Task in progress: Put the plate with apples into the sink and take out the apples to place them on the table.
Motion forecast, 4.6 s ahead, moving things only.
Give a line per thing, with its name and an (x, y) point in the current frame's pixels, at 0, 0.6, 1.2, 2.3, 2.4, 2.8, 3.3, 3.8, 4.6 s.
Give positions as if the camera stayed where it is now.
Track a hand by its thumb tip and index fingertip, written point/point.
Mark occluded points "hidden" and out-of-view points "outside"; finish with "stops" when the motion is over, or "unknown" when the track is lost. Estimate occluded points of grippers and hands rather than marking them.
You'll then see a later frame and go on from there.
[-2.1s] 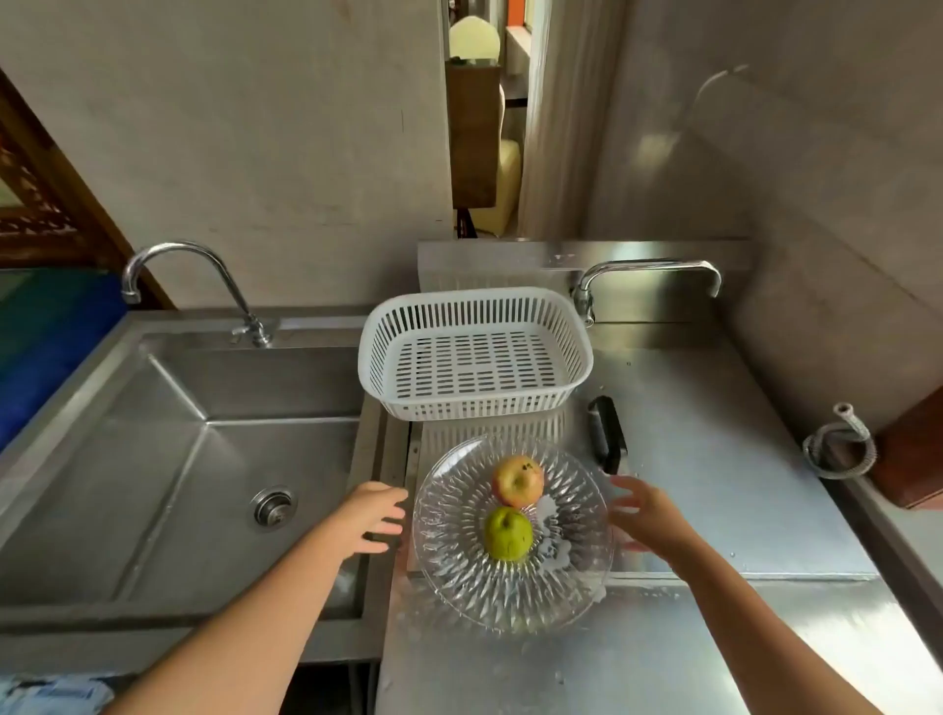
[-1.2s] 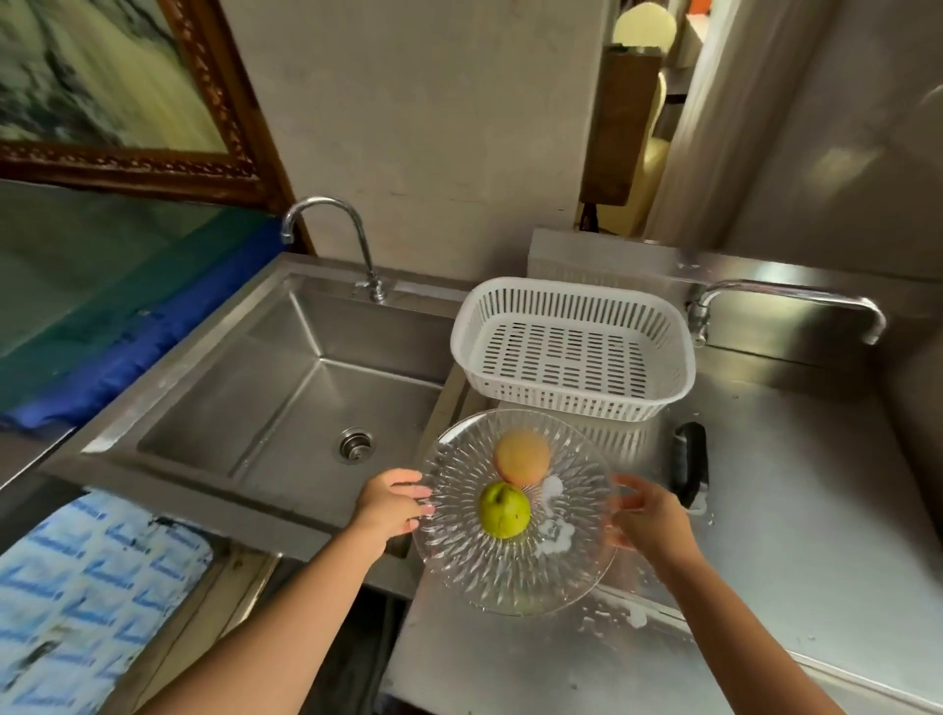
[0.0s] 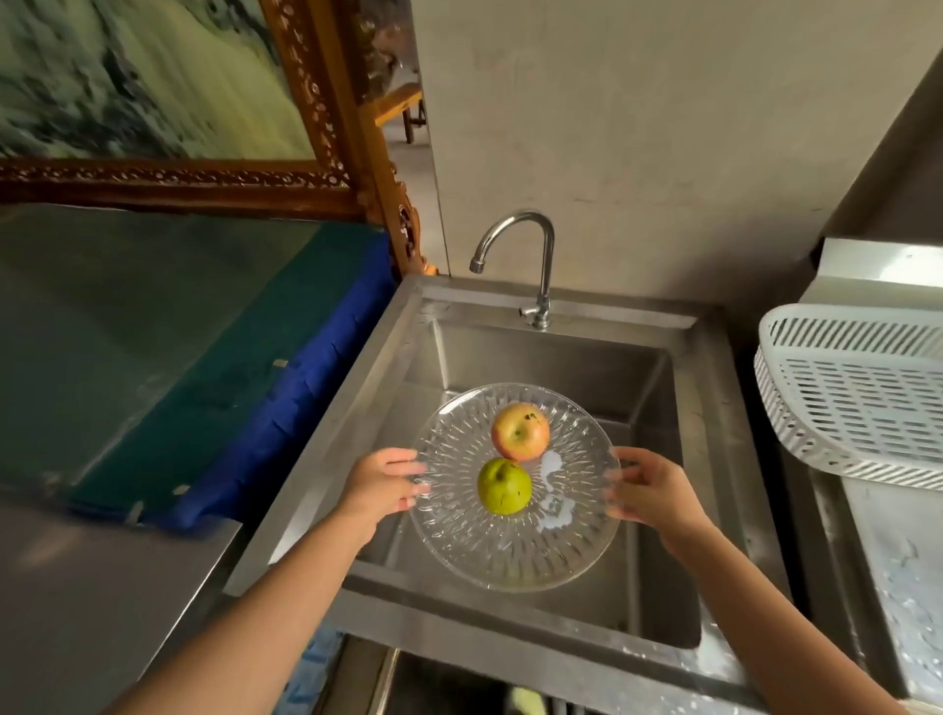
red-yellow apple: (520, 432) (520, 447) (522, 468) (521, 455) (514, 439) (425, 345) (269, 350) (253, 365) (238, 370)
green apple: (504, 486) (509, 473) (510, 491) (490, 462) (481, 442) (374, 351) (197, 373) (184, 383) (210, 365)
left hand: (415, 484)/(418, 451) (462, 471)/(459, 457) (466, 487)/(463, 473) (502, 474)/(495, 458) (491, 453)/(484, 438) (383, 364)/(371, 348) (217, 380)/(196, 372) (204, 388)/(182, 382) (426, 394)/(427, 383)
right hand: (606, 493)/(602, 460) (562, 476)/(569, 459) (560, 503)/(562, 481) (514, 467)/(523, 436) (506, 449)/(515, 418) (411, 361)/(417, 325) (255, 362)/(265, 330) (237, 378)/(247, 342) (498, 387)/(493, 380)

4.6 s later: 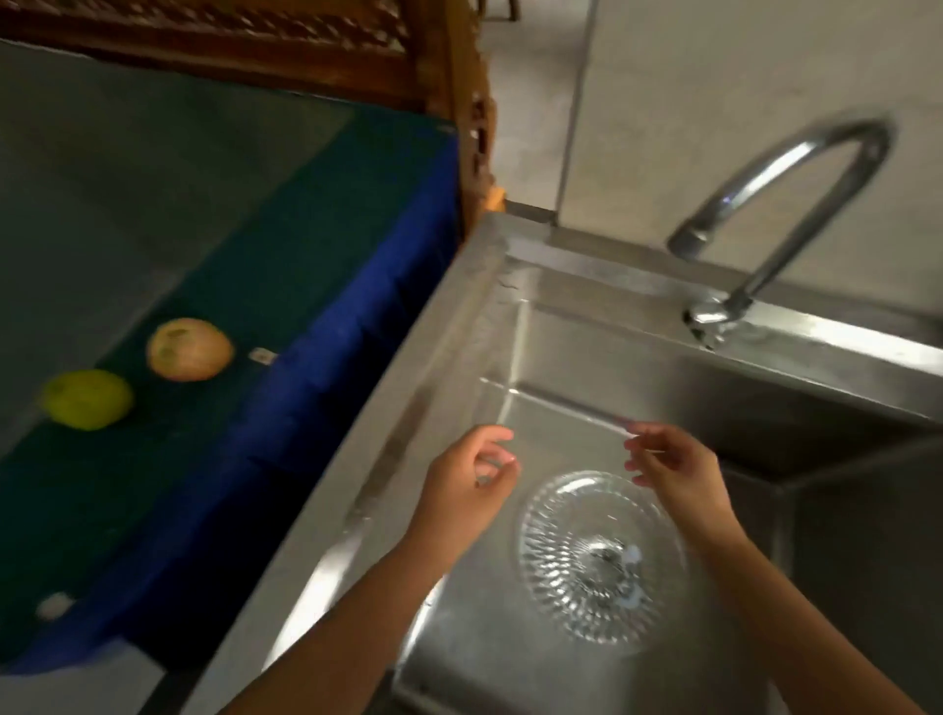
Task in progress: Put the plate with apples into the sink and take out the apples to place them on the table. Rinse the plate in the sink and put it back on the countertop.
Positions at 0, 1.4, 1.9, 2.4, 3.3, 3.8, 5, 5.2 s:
clear patterned glass plate: (601, 557) (606, 460) (619, 447) (591, 416) (604, 381) (595, 429) (834, 435) outside
chrome faucet handle: (707, 321) (707, 321) (714, 310) (726, 314) (726, 314) (712, 316) hidden hidden
left hand: (515, 471)/(519, 446) (523, 492)/(512, 458) (531, 477)/(522, 444) (547, 376)/(558, 327) (515, 382)/(521, 345) (518, 419)/(506, 380) (642, 463)/(664, 423) (715, 460)/(758, 417)
right hand: (640, 458)/(630, 441) (746, 378)/(730, 370) (754, 296)/(735, 296) (654, 439)/(650, 420) (709, 393)/(718, 379) (730, 323)/(710, 305) outside outside

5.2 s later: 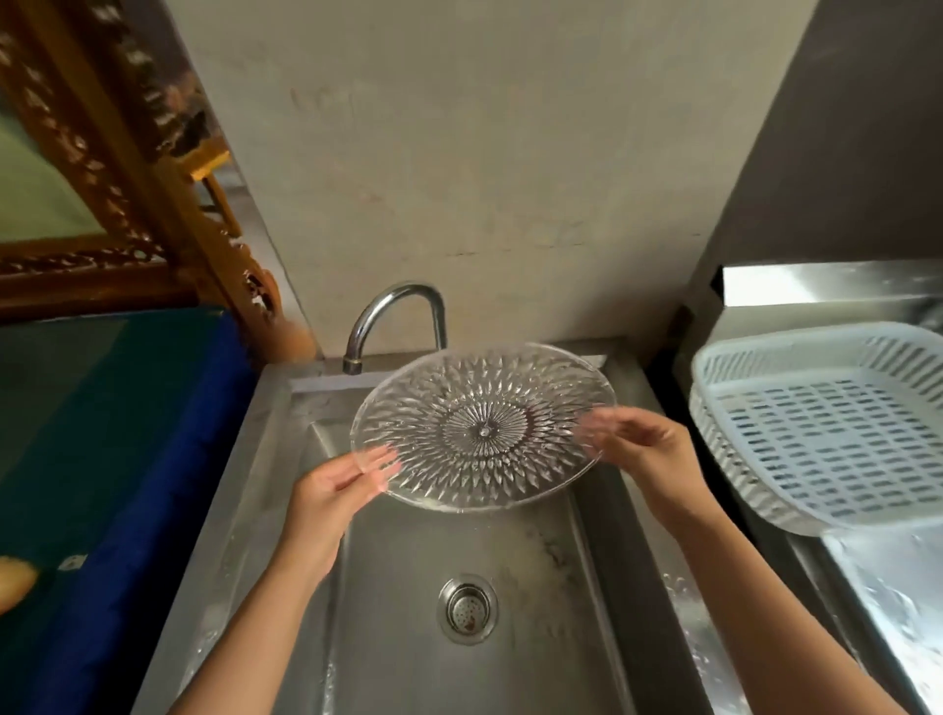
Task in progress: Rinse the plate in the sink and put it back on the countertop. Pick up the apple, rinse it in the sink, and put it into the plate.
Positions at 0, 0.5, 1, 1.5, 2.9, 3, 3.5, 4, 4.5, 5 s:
clear patterned glass plate: (483, 427) (705, 486) outside outside hidden hidden hidden hidden hidden hidden
red-yellow apple: (12, 584) (12, 584) (12, 584) (12, 584) (12, 584) (12, 584) (12, 584) (2, 570) (323, 469) (379, 460)
left hand: (387, 480)/(393, 448) (566, 472)/(577, 416) (924, 639)/(931, 579) (870, 663)/(876, 606) (352, 555)/(346, 525) (243, 578)/(240, 552) outside outside (308, 474)/(313, 464) (370, 456)/(370, 457)
right hand: (594, 444)/(589, 421) (869, 551)/(876, 494) outside outside (502, 522)/(489, 484) (401, 523)/(390, 486) (30, 582)/(50, 523) (8, 584)/(12, 537) (322, 486)/(323, 449) (443, 409)/(435, 417)

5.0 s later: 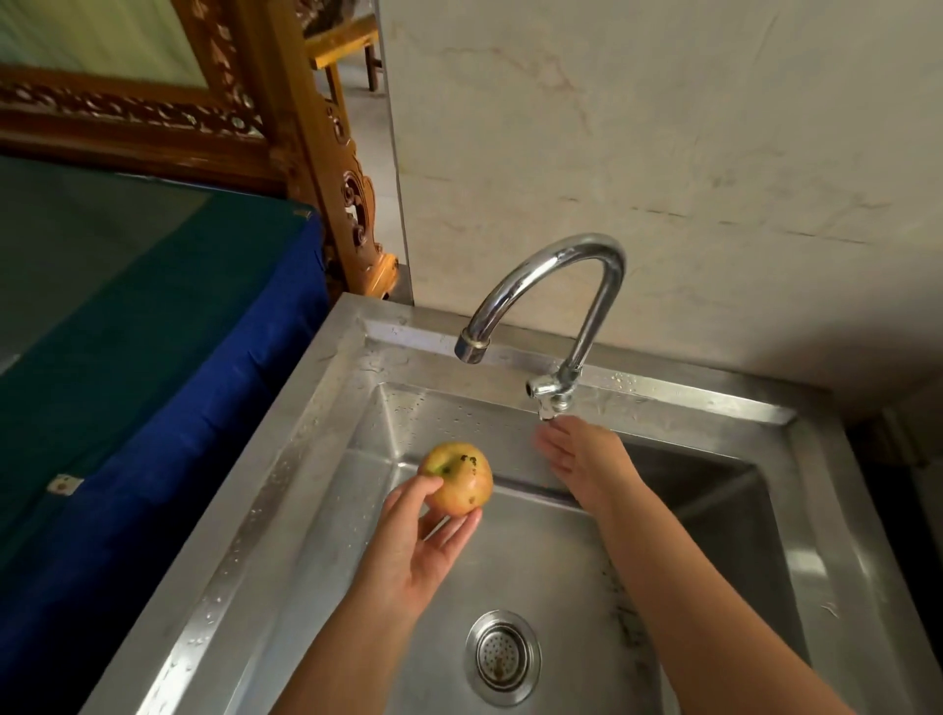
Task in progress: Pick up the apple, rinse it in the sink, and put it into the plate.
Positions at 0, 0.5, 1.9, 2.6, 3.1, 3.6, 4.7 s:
red-yellow apple: (455, 478) (455, 437) (453, 423) (470, 443) outside hidden hidden
left hand: (447, 475)/(445, 472) (448, 439)/(447, 432) (431, 397)/(467, 423) (462, 430)/(477, 440) outside unknown
right hand: (553, 426)/(536, 431) (557, 389)/(541, 386) (545, 368)/(545, 393) (513, 458)/(509, 433) outside unknown

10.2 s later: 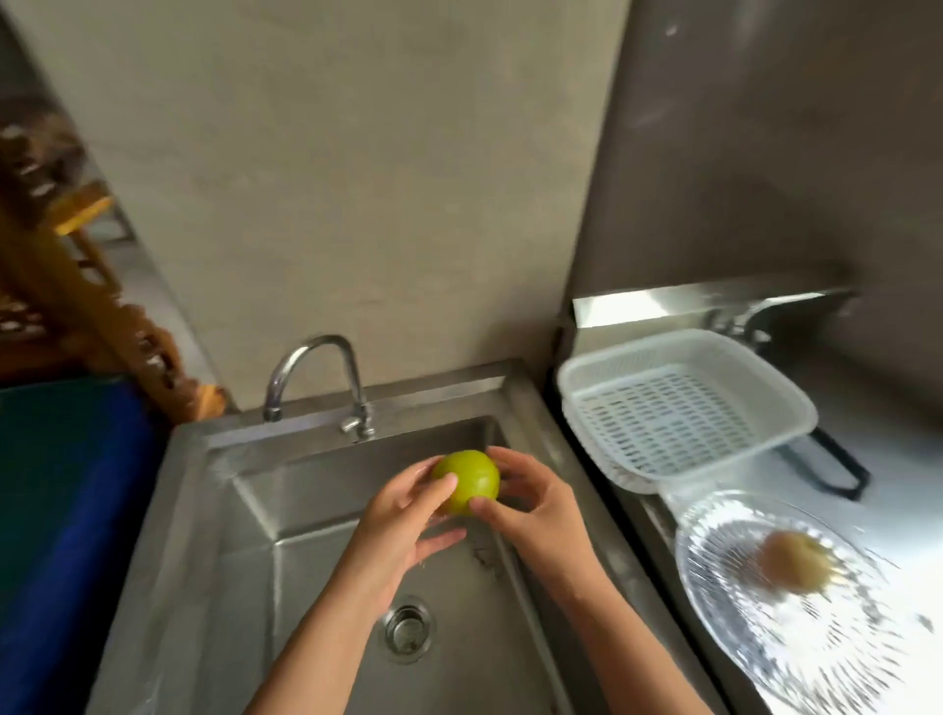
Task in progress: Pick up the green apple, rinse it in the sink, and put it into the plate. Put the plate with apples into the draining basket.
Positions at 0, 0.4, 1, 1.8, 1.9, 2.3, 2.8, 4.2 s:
clear patterned glass plate: (796, 601) (796, 601) (796, 601) (796, 601) (796, 601) (798, 611) (855, 581) (679, 407)
red-yellow apple: (796, 562) (796, 562) (796, 562) (796, 562) (796, 562) (787, 562) (836, 522) (669, 374)
green apple: (464, 482) (668, 586) (857, 643) (838, 638) (838, 638) (831, 636) (900, 601) (703, 408)
left hand: (456, 484)/(455, 461) (671, 578)/(672, 559) (713, 584)/(691, 563) (724, 608)/(680, 576) (722, 609)/(681, 573) (714, 629)/(687, 569) (756, 598)/(733, 540) (621, 422)/(599, 400)
right hand: (470, 515)/(479, 461) (687, 615)/(689, 564) (840, 668)/(874, 599) (892, 628)/(902, 579) (918, 633)/(922, 586) (923, 662)/(897, 610) outside (757, 407)/(743, 386)

